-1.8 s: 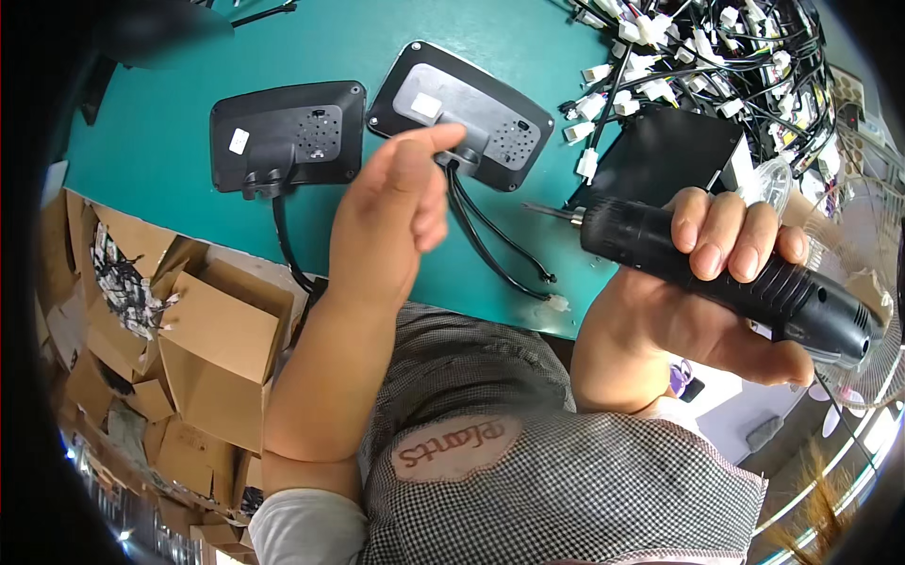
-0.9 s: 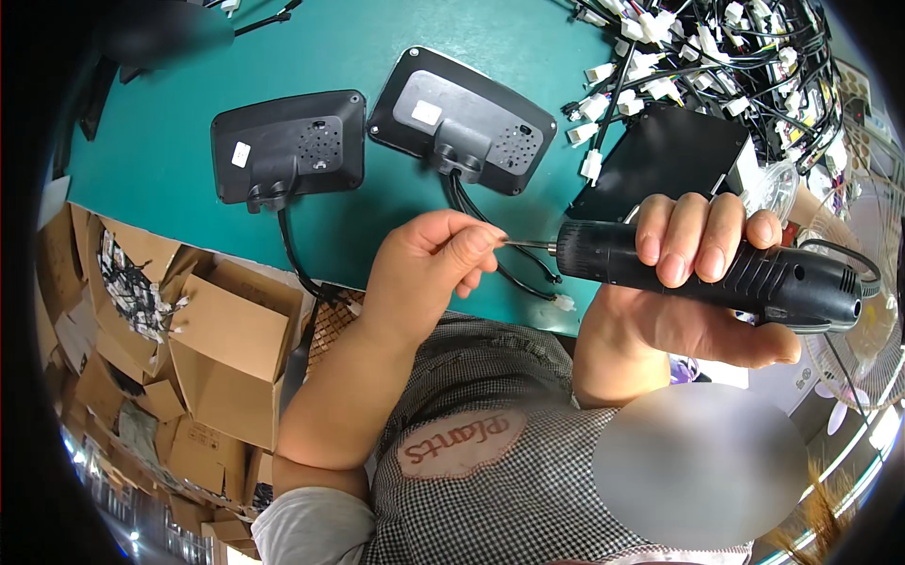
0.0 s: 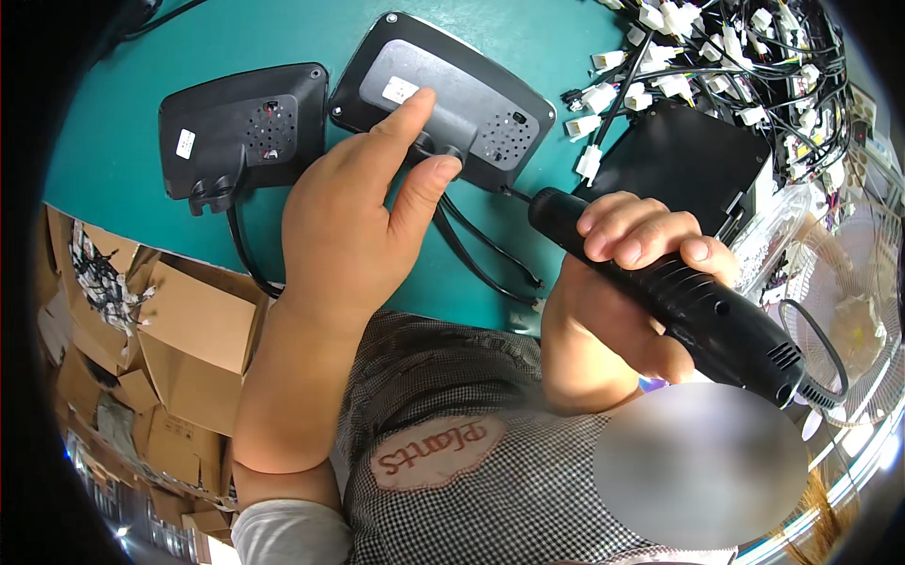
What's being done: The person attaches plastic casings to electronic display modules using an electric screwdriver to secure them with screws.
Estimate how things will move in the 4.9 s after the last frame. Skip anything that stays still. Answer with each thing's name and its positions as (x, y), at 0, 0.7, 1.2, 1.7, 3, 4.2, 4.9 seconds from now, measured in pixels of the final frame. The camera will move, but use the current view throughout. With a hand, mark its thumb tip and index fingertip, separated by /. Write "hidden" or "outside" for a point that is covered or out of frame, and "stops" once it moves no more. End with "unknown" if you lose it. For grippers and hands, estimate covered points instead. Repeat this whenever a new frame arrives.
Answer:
black electric screwdriver: (672, 290) (697, 290) (669, 295) (720, 306) (679, 301) (730, 271) (742, 227)
left hand: (458, 166)/(429, 102) (435, 206)/(433, 192) (450, 225)/(449, 211) (508, 290)/(512, 249) (456, 173)/(420, 104) (284, 178)/(441, 136) (391, 213)/(409, 211)
right hand: (655, 399)/(709, 252) (717, 412)/(733, 249) (632, 388)/(662, 226) (788, 404)/(785, 271) (678, 437)/(733, 266) (808, 436)/(847, 212) (837, 359)/(849, 139)

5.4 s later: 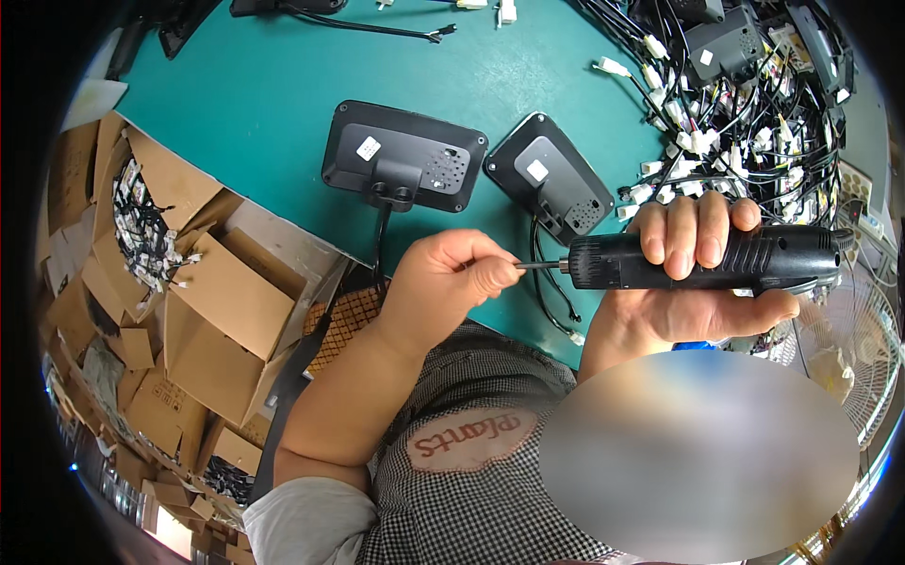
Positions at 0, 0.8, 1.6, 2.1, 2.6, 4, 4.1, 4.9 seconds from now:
black electric screwdriver: (704, 258) (716, 247) (765, 232) (747, 206) (732, 233) (719, 207) (722, 205) (664, 105)
black display module with cables: (404, 155) (409, 157) (522, 153) (510, 153) (511, 157) (508, 149) (508, 149) (498, 154)
left hand: (513, 265)/(511, 275) (377, 181)/(333, 129) (507, 267)/(544, 150) (468, 219)/(539, 150) (477, 221)/(541, 153) (495, 214)/(509, 210) (492, 201)/(504, 210) (477, 192)/(465, 143)
right hand: (791, 325)/(765, 202) (793, 340)/(768, 201) (801, 325)/(801, 206) (771, 268)/(757, 165) (684, 292)/(717, 172) (807, 307)/(770, 148) (813, 301)/(774, 149) (764, 256)/(682, 26)

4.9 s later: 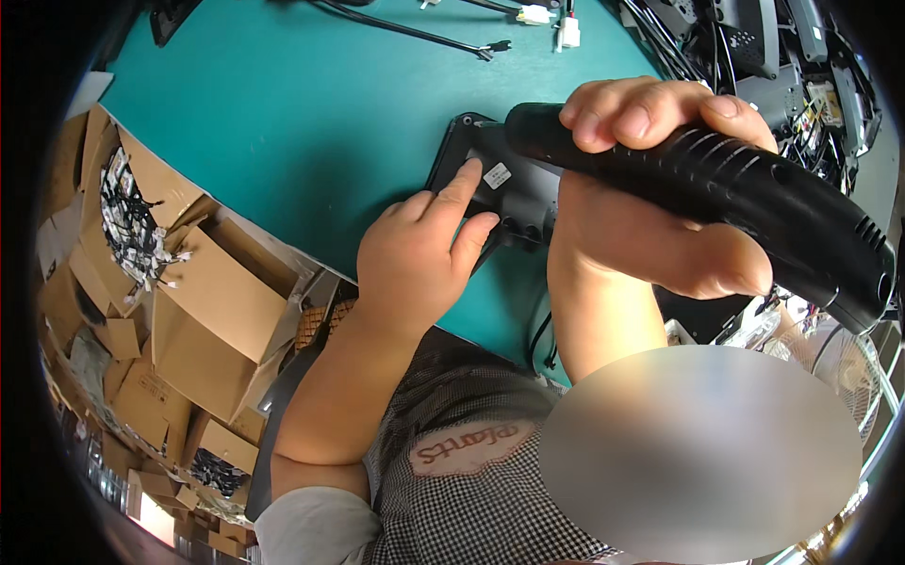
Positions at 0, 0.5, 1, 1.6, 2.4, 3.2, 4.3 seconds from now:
black electric screwdriver: (700, 184) (639, 213) (669, 185) (633, 211) (664, 209) (594, 267) (653, 293)
black display module with cables: (509, 181) (498, 180) (499, 177) (481, 177) (481, 177) (485, 168) (478, 182)
handful of small silver screws: hidden hidden (410, 225) (420, 270) hidden hidden (432, 256)
left hand: (485, 219)/(477, 168) (483, 221)/(476, 169) (401, 183)/(443, 163) (379, 234)/(449, 185) (432, 232)/(444, 243) (453, 242)/(449, 209) (359, 205)/(460, 174)
right hand: (761, 331)/(739, 113) (540, 310)/(550, 81) (820, 342)/(762, 119) (772, 314)/(677, 127) (801, 288)/(726, 129) (683, 426)/(613, 181) (766, 422)/(734, 251)

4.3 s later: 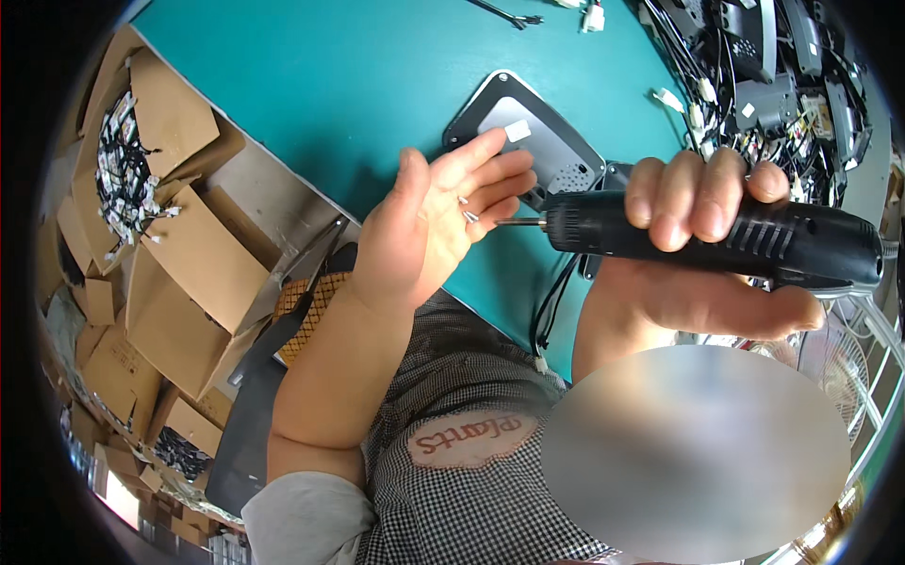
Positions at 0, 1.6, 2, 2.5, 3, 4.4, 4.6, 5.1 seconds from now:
black electric screwdriver: (711, 236) (694, 298) (664, 322) (650, 330) (649, 317) (797, 417) (808, 399) (842, 269)
black display module with cables: (526, 143) (523, 143) (519, 143) (515, 142) (511, 138) (501, 136) stops
left hand: (406, 142)/(502, 138) (517, 189)/(501, 138) (517, 195)/(503, 141) (511, 191)/(501, 139) (508, 186)/(497, 134) (658, 348)/(660, 310) (619, 324)/(619, 314) (577, 168)/(572, 177)
right hand: (803, 363)/(785, 185) (688, 383)/(710, 258) (623, 392)/(676, 279) (594, 386)/(643, 280) (588, 369)/(629, 264) (792, 463)/(824, 391) (807, 448)/(837, 370) (864, 348)/(867, 233)

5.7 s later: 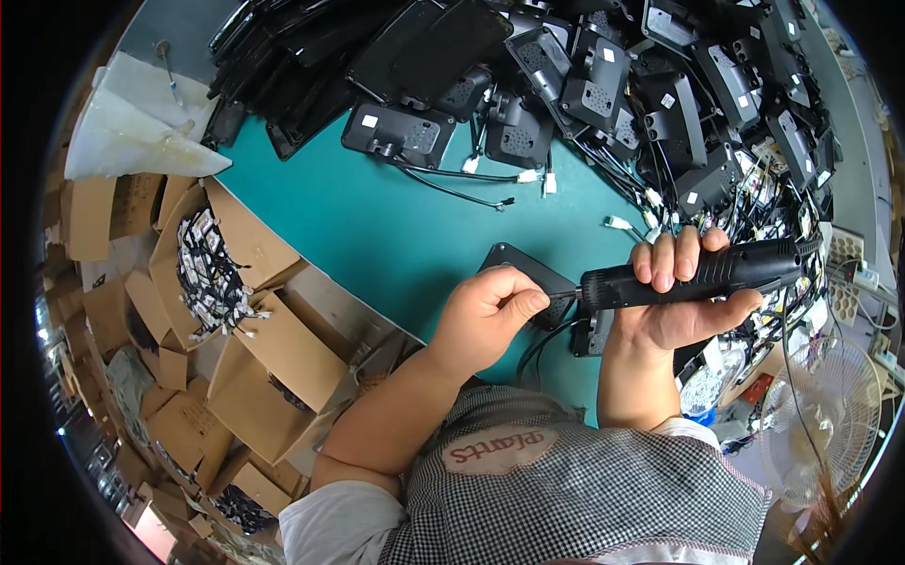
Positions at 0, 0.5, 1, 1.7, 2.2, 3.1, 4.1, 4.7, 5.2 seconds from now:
black electric screwdriver: (690, 275) (685, 253) (642, 197) (580, 182) (563, 194) (596, 235) (621, 232) (584, 241) (550, 291)
black display module with cables: (399, 134) (404, 138) (445, 205) (452, 219) stops
left hand: (543, 299)/(536, 301) (395, 129)/(378, 109) (466, 237)/(424, 182) (476, 256)/(434, 196) (480, 254)/(433, 197) (389, 241)/(475, 213) (494, 280)/(503, 277) (470, 249)/(454, 219) (470, 247)/(456, 219)
right hand: (762, 311)/(716, 232) (758, 286)/(707, 213) (699, 233)/(647, 161) (563, 202)/(568, 150) (518, 233)/(531, 162) (688, 283)/(606, 190) (713, 253)/(635, 185) (594, 275)/(577, 204) (502, 307)/(519, 242)

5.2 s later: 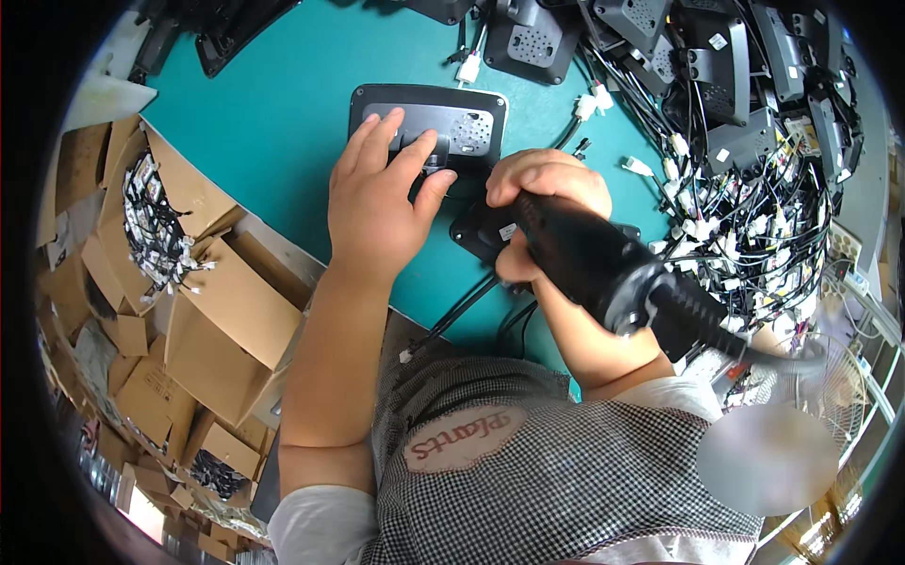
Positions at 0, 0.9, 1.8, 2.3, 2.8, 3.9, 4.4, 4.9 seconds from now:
black electric screwdriver: (577, 251) (744, 490) (743, 484) (757, 480) (768, 415) (423, 10) (394, 26) (471, 33)
left hand: (447, 176)/(430, 138) (694, 377)/(715, 369) (716, 358)/(710, 364) (704, 387)/(695, 386) (606, 362)/(604, 365) (404, 163)/(385, 123) (389, 160)/(378, 129) (360, 70)/(351, 69)
right hand: (500, 271)/(533, 172) (736, 528)/(765, 487) (740, 508)/(759, 474) (751, 512)/(779, 476) (791, 459)/(816, 399) (366, 40)/outside (354, 72)/outside (518, 75)/outside

